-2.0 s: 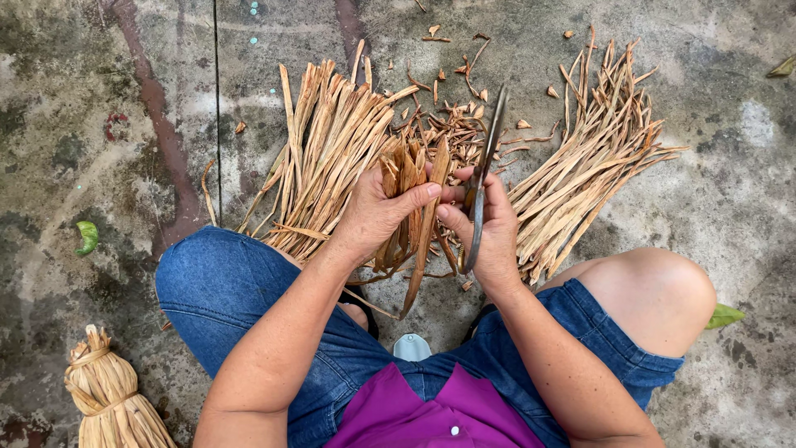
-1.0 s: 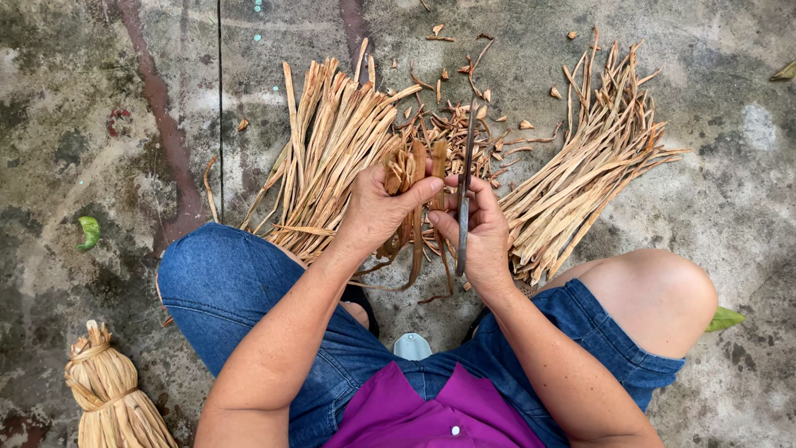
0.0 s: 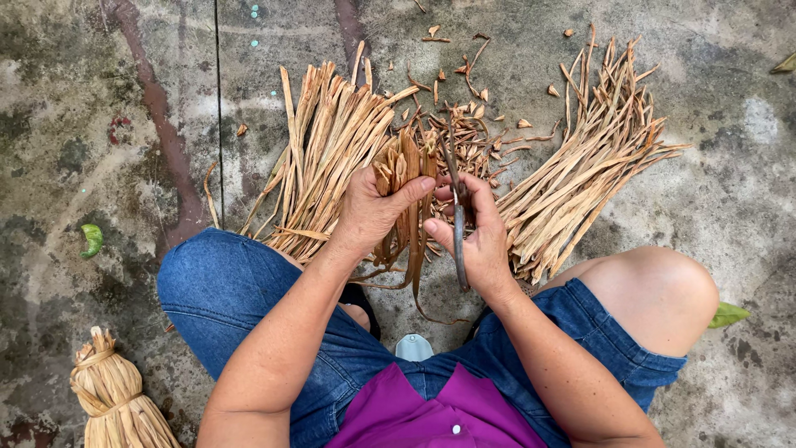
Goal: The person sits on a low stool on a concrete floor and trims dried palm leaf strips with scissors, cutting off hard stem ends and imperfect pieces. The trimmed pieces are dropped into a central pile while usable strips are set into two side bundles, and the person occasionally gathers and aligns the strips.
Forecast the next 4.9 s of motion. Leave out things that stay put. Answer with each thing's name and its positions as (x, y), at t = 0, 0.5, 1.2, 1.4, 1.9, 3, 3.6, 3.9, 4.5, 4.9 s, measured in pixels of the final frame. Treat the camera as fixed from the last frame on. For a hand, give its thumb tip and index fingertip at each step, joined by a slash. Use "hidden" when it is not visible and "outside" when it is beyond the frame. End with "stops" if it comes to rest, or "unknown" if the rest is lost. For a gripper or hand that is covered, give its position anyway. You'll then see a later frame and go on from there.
metal scissors: (456, 193) (449, 206) (451, 198) (469, 186) (474, 224) (426, 248) (491, 190) (492, 183) (465, 213) (446, 207)
bunch of dried palm strips: (404, 189) (402, 188) (405, 188) (385, 171) (458, 175) (342, 158) (302, 157) (312, 177) (337, 178) (355, 187)
left hand: (429, 184)/(426, 173) (428, 186)/(425, 175) (431, 185)/(430, 174) (410, 161)/(412, 149) (488, 212)/(467, 150) (313, 62)/(338, 57) (324, 150)/(343, 152) (332, 181)/(345, 183) (363, 183)/(377, 169) (375, 195)/(372, 198)
right hand: (425, 226)/(449, 177) (422, 226)/(441, 183) (425, 225)/(438, 200) (435, 206)/(447, 182) (431, 198)/(431, 179) (415, 288)/(410, 231) (476, 215)/(473, 169) (484, 201)/(472, 169) (447, 244)/(443, 209) (433, 246)/(436, 220)

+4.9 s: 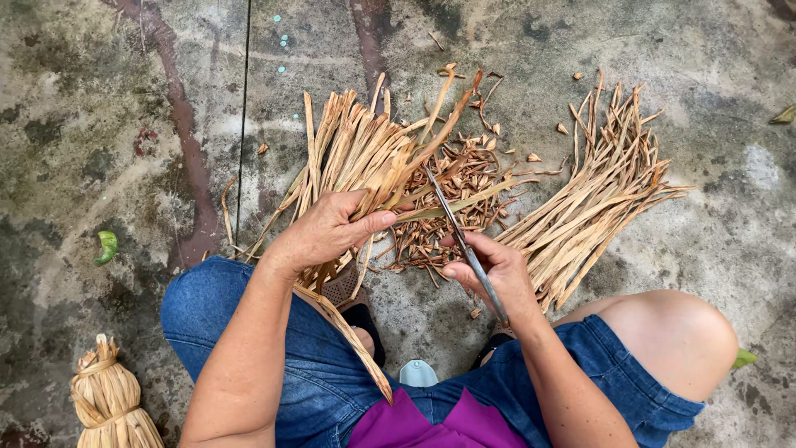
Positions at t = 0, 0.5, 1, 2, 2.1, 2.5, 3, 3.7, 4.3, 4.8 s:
metal scissors: (458, 234) (486, 228) (546, 201) (462, 240) (446, 248) (464, 228) (482, 203) (420, 241) (448, 230) (399, 246)
bunch of dried palm strips: (371, 209) (371, 226) (324, 225) (292, 221) (293, 221) (299, 227) (306, 236) (291, 236) (281, 220) (282, 218)
left hand: (390, 218)/(386, 221) (391, 242)/(366, 244) (339, 242)/(339, 250) (298, 239)/(324, 231) (301, 240)/(326, 231) (306, 252)/(331, 238) (312, 267)/(342, 246) (294, 263)/(324, 245) (286, 237)/(308, 223) (282, 235)/(313, 208)
right hand: (443, 271)/(447, 246) (467, 253)/(469, 223) (536, 204)/(513, 202) (454, 258)/(436, 249) (442, 265)/(423, 255) (464, 233)/(438, 234) (476, 216)/(456, 205) (424, 248)/(398, 251) (447, 229)/(424, 237) (420, 253)/(378, 258)

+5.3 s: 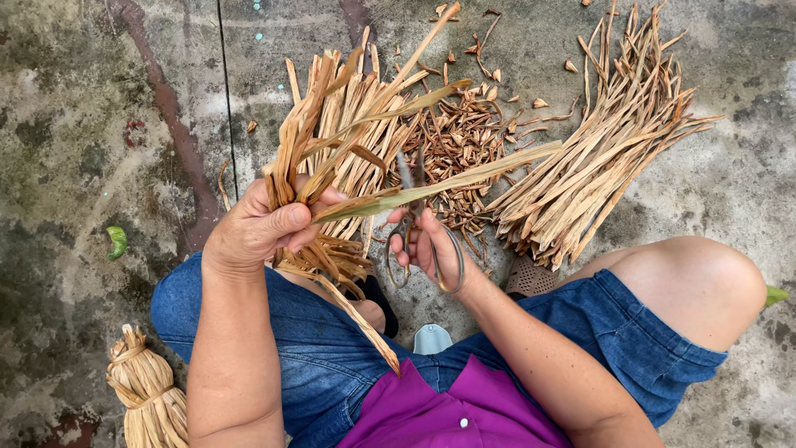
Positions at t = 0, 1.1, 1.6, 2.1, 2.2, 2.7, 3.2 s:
metal scissors: (415, 212) (416, 228) (400, 242) stops
bunch of dried palm strips: (292, 199) (285, 165) (418, 131) (607, 164) (591, 173) (566, 183) (560, 189)
single dried palm strip: hidden hidden hidden (610, 201) (610, 201) (598, 205) (631, 234)
left hand: (300, 213)/(331, 199) (300, 166)/(324, 143) (455, 36)/(451, 45) (615, 204)/(600, 143) (585, 212)/(570, 177) (544, 238)/(514, 180) (550, 232)/(493, 183)
right hand: (433, 210)/(395, 221) (399, 248)/(415, 230) (382, 174)/(391, 152) unknown

